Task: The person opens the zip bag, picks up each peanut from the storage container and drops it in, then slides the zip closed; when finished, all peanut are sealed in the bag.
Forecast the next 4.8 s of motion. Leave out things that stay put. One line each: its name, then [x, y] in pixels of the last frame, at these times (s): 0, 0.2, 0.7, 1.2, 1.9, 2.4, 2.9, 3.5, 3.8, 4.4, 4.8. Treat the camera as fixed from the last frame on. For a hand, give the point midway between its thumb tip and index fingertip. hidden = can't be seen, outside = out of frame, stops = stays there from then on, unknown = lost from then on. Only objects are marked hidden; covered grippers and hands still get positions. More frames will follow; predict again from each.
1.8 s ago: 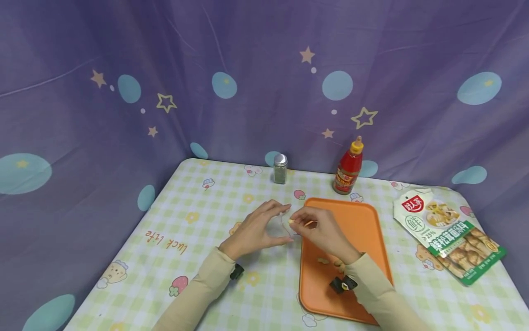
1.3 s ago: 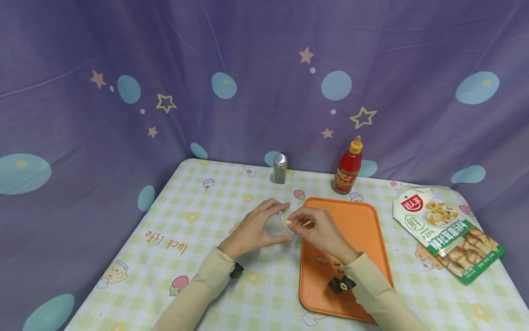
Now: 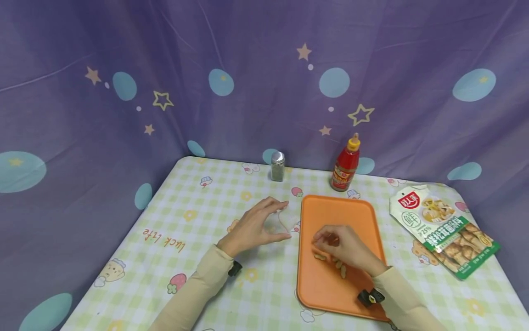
peanut in shell: [320, 257] [320, 257] [318, 256] [316, 248] [299, 221] [286, 220] hidden hidden hidden hidden hidden
right hand: [308, 243] [309, 248] [310, 256] [308, 249] [292, 223] [279, 222] [282, 222] [309, 231] [318, 239] [324, 253] [327, 254]

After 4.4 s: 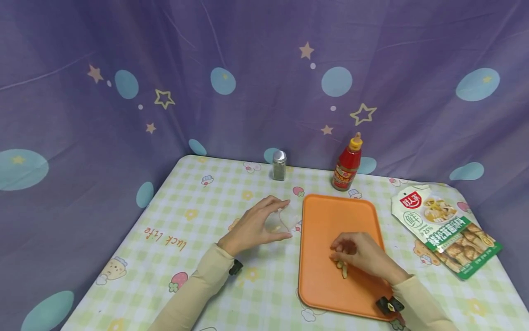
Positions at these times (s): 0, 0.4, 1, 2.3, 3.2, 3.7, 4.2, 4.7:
peanut in shell: [336, 258] [337, 257] [336, 253] [332, 247] [304, 222] [287, 221] hidden hidden
right hand: [326, 252] [329, 254] [330, 250] [325, 249] [297, 223] [281, 223] [282, 224] [308, 229]

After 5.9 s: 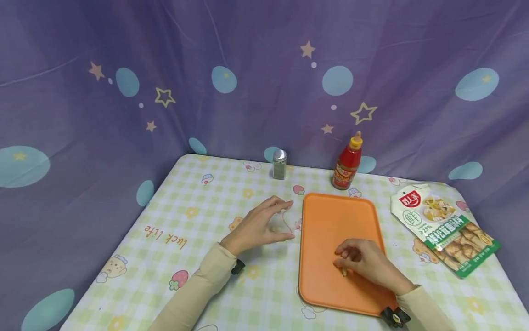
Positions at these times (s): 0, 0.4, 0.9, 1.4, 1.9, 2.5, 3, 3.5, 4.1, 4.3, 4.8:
peanut in shell: [339, 263] [336, 259] [332, 254] [321, 242] [304, 222] [291, 219] hidden hidden hidden hidden hidden
right hand: [329, 259] [326, 257] [324, 254] [315, 243] [298, 223] [284, 221] [285, 223] [308, 227] [328, 247] [331, 254] [331, 266]

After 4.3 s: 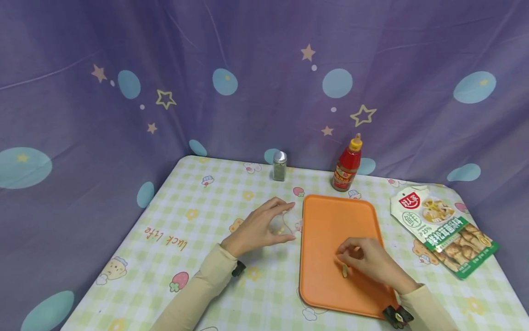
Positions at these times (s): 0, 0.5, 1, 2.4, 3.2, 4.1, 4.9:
clear zip bag: [281, 224] [282, 224] [282, 225] [281, 224] [281, 225] [288, 230] [292, 235]
peanut in shell: [345, 270] [341, 266] [338, 263] [296, 217] hidden hidden hidden
left hand: [289, 221] [289, 221] [289, 222] [289, 222] [289, 222] [294, 227] [299, 233]
right hand: [331, 255] [331, 267] [330, 266] [289, 220] [290, 222] [297, 224] [297, 227]

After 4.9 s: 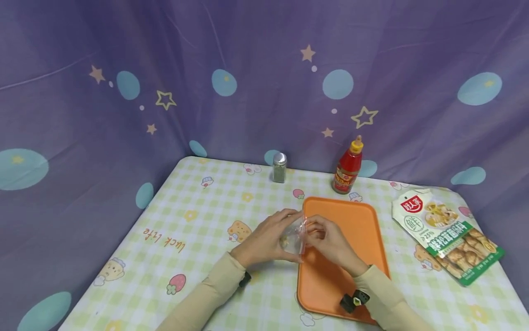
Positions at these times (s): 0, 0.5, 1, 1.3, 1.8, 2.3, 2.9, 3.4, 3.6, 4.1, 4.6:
clear zip bag: [290, 238] [290, 236] [287, 237] [285, 240] [282, 240] [278, 240] [278, 238] [277, 238] [276, 237] [275, 237] [272, 236]
left hand: [298, 236] [287, 223] [279, 226] [273, 230] [265, 230] [274, 210] [273, 209] [272, 209] [270, 209] [268, 210] [261, 208]
right hand: [296, 230] [299, 230] [301, 225] [298, 223] [290, 216] [285, 215] [276, 211] [275, 212] [275, 212] [277, 215] [281, 218]

